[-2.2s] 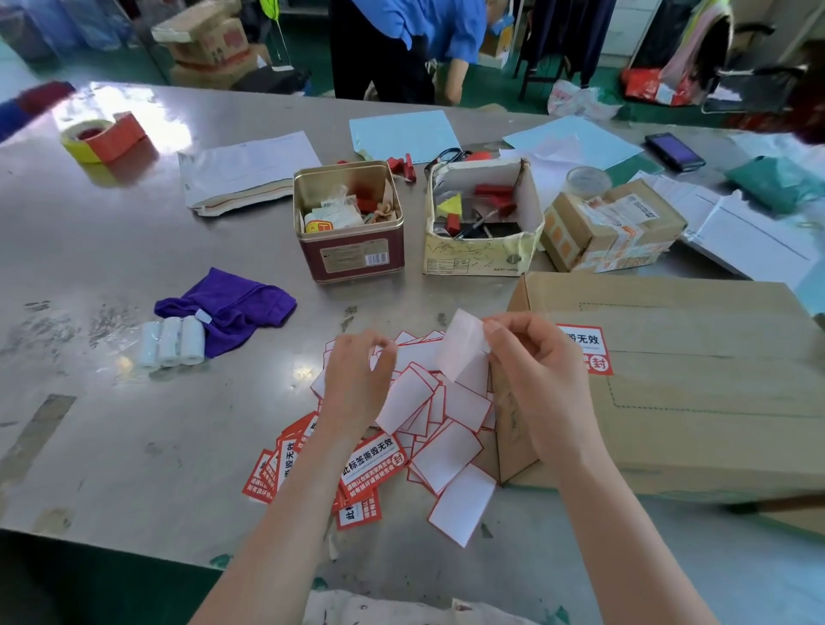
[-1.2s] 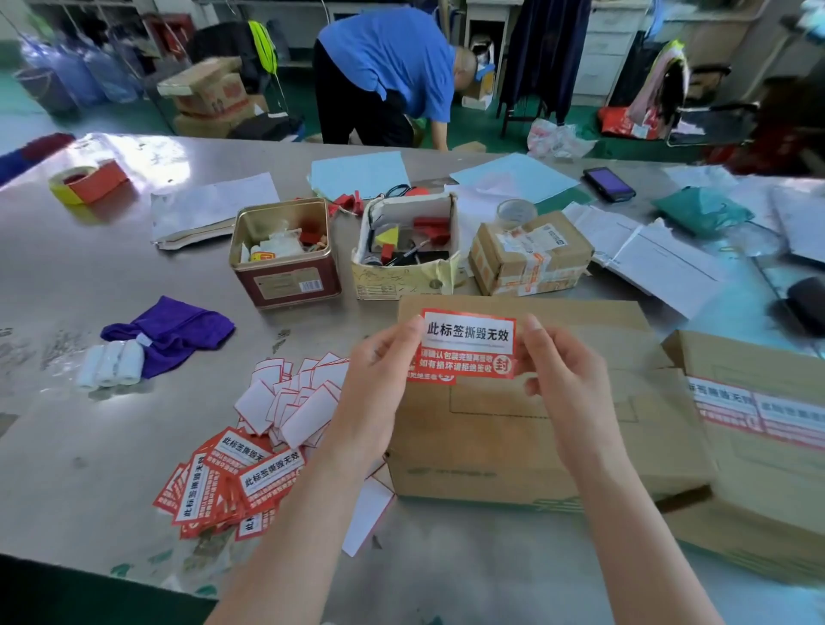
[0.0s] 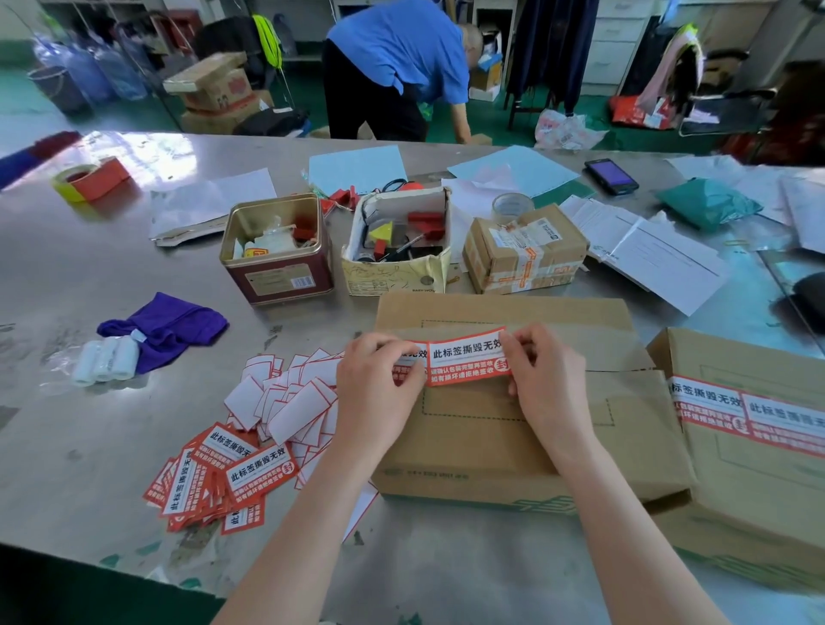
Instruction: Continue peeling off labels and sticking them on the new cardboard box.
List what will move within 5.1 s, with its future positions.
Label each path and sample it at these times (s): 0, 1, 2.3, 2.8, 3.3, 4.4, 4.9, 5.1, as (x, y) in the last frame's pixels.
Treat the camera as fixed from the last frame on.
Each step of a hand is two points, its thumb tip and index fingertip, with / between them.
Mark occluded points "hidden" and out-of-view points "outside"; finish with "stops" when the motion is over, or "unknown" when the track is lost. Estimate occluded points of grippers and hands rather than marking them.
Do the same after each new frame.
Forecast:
red and white seal label: (260, 472) (260, 472) (260, 472) (260, 472) (260, 472) (259, 480) (275, 449) (273, 438)
left hand: (420, 356)/(415, 343) (422, 393)/(426, 386) (509, 421)/(507, 379) (373, 392)/(372, 372) (232, 439)/(240, 424) (250, 481)/(241, 456) (250, 459)/(267, 453) (253, 450)/(254, 460)
right hand: (506, 331)/(503, 344) (508, 333)/(507, 353) (562, 347)/(551, 354) (444, 356)/(437, 349) (271, 393)/(269, 396) (267, 467)/(275, 456) (297, 413)/(293, 416) (295, 402)/(298, 390)

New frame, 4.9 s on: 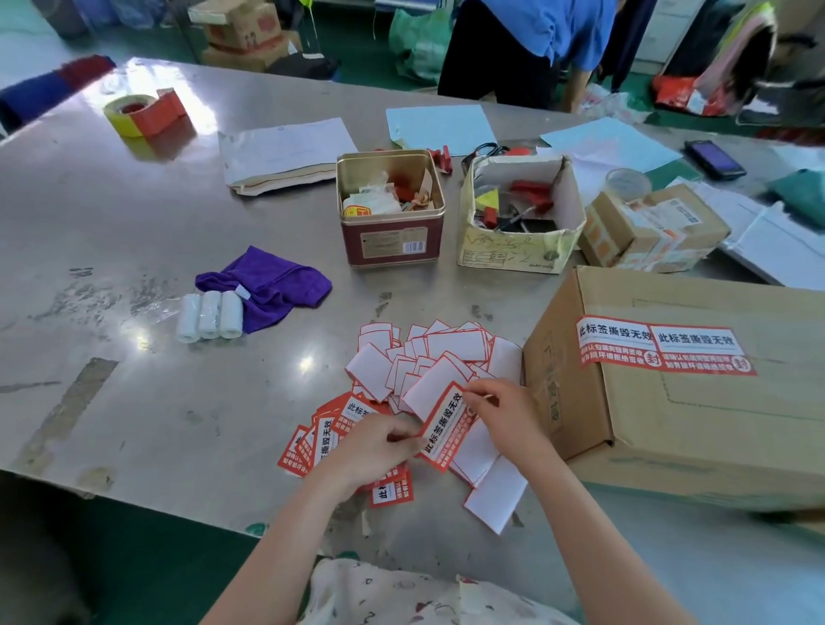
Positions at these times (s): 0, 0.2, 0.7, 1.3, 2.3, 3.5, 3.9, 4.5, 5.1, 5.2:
red and white seal label: (446, 425) (452, 414) (428, 395) (428, 398) (456, 368) (530, 316) (607, 305) outside (811, 351) (809, 354)
white label backing paper: hidden hidden hidden hidden (422, 392) (481, 423) stops
left hand: (430, 436)/(435, 429) (439, 427)/(437, 437) (427, 389)/(439, 400) (426, 385)/(435, 394) (399, 375)/(394, 382) (500, 337)/(490, 331) (545, 301)/(554, 304) (681, 320)/(659, 333) (718, 368)/(712, 348) (716, 371)/(713, 348)
right hand: (465, 389)/(456, 391) (469, 377)/(464, 365) (430, 396)/(424, 393) (430, 389)/(424, 389) (486, 347)/(474, 351) (518, 331)/(515, 338) (723, 291)/(665, 319) outside outside outside

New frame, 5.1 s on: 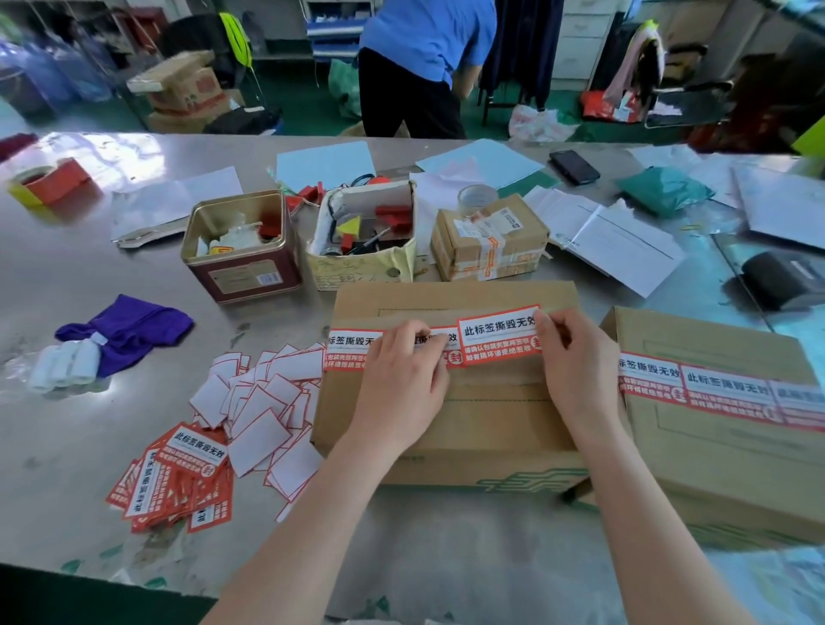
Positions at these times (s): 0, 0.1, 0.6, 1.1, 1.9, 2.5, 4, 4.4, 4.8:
left hand: (436, 360)/(437, 342) (436, 363)/(438, 343) (438, 365)/(443, 343) (447, 369)/(456, 359) (459, 385)/(457, 383) (455, 385)/(460, 380) (534, 424)/(524, 356) (471, 394)/(451, 333) (386, 371)/(379, 329)
right hand: (543, 311)/(535, 324) (541, 314)/(535, 326) (537, 314)/(535, 329) (536, 317)/(535, 335) (536, 321)/(536, 340) (545, 319)/(536, 343) (583, 342)/(572, 330) (528, 367)/(523, 352) (447, 375)/(446, 358)

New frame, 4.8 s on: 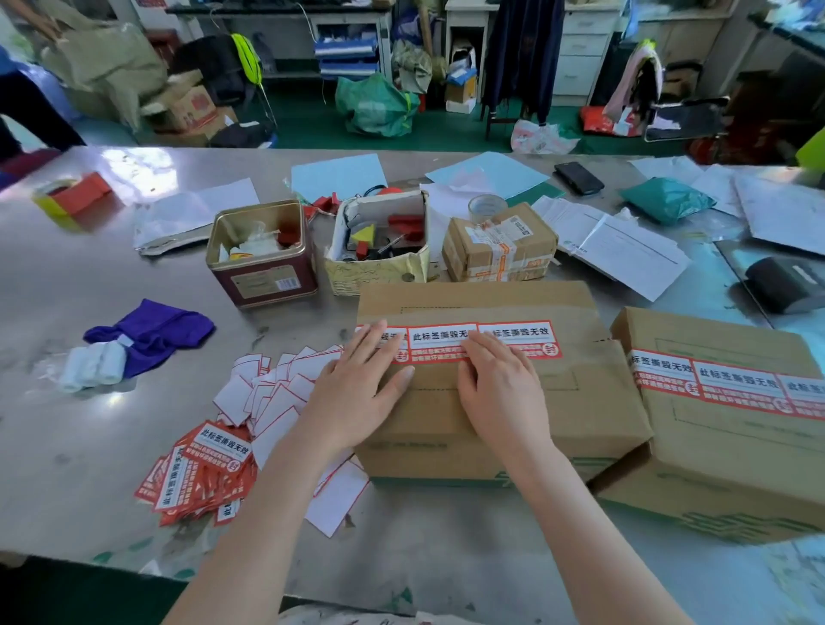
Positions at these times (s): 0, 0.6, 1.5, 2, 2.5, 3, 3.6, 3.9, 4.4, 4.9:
red and white seal label: (218, 446) (216, 445) (215, 443) (222, 415) (232, 403) (238, 407) (214, 402) (217, 406) stops
left hand: (411, 364)/(401, 326) (226, 428)/(230, 400) (207, 433)/(201, 421) (214, 396)/(216, 409) (214, 395)/(211, 393) (207, 406)/(209, 423) (207, 394)/(224, 409) (213, 395)/(226, 413) (218, 396)/(229, 417) (216, 393)/(218, 413)
right hand: (467, 369)/(465, 353) (239, 424)/(243, 433) (233, 433)/(236, 448) (224, 420)/(226, 425) (237, 400)/(257, 397) (275, 387)/(262, 382) (214, 401)/(217, 390) (215, 401)/(217, 397) (234, 396)/(227, 407) (230, 402)/(232, 411)

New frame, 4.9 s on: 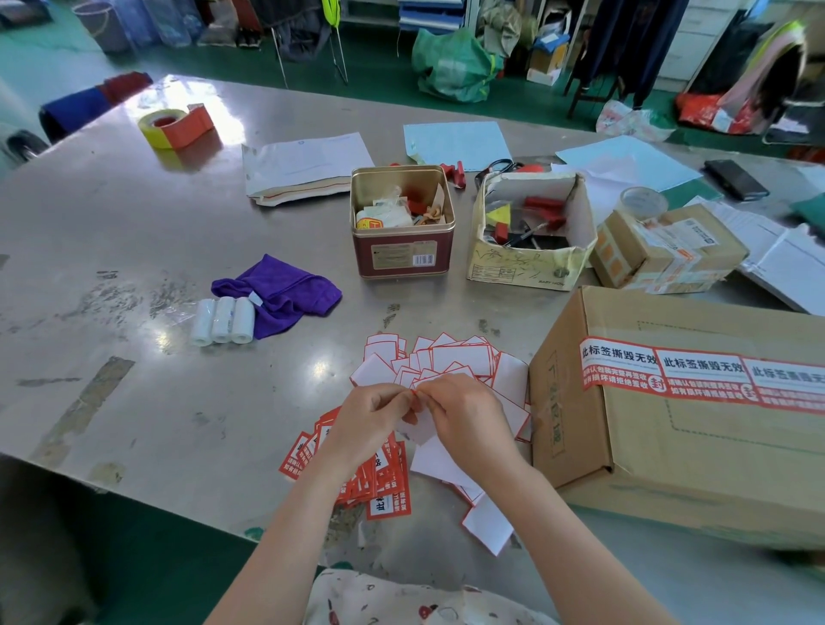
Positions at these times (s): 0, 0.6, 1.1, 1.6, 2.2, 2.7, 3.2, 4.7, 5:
red and white seal label: (418, 406) (420, 402) (419, 399) (443, 379) (531, 338) (585, 305) (716, 296) outside outside
white label backing paper: hidden hidden hidden (423, 391) (463, 411) (495, 426) hidden hidden hidden
left hand: (412, 387)/(422, 413) (418, 391)/(433, 412) (422, 399)/(430, 420) (404, 381)/(400, 405) (432, 394)/(418, 400) (587, 311)/(560, 306) (694, 265)/(706, 275) outside/(816, 335) outside
right hand: (426, 399)/(421, 409) (429, 390)/(417, 391) (426, 397)/(420, 407) (473, 363)/(458, 376) (554, 328)/(537, 328) (607, 292)/(584, 295) (791, 282)/(752, 288) outside outside

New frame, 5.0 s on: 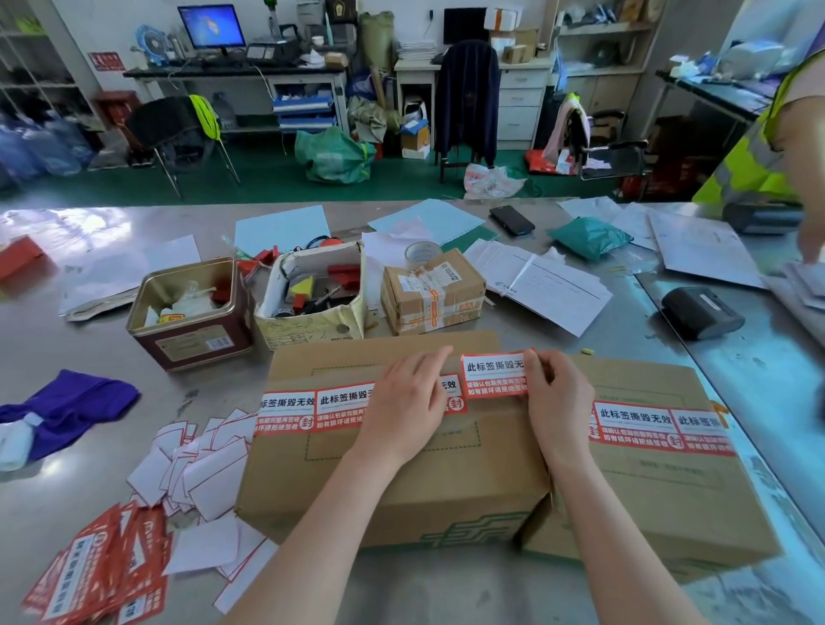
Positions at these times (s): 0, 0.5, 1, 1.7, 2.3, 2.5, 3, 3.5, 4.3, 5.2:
left hand: (440, 376)/(447, 343) (439, 382)/(450, 365) (441, 385)/(451, 373) (443, 387)/(452, 371) (453, 390)/(454, 381) (451, 402)/(456, 395) (453, 421)/(461, 410) (455, 420)/(464, 409) (486, 424)/(483, 376) (510, 425)/(506, 387)
right hand: (534, 349)/(524, 364) (530, 349)/(521, 362) (529, 349)/(522, 368) (522, 354)/(521, 379) (519, 352)/(520, 378) (522, 353)/(523, 379) (524, 361)/(526, 386) (526, 360)/(530, 386) (528, 366)/(534, 394) (531, 366)/(533, 394)

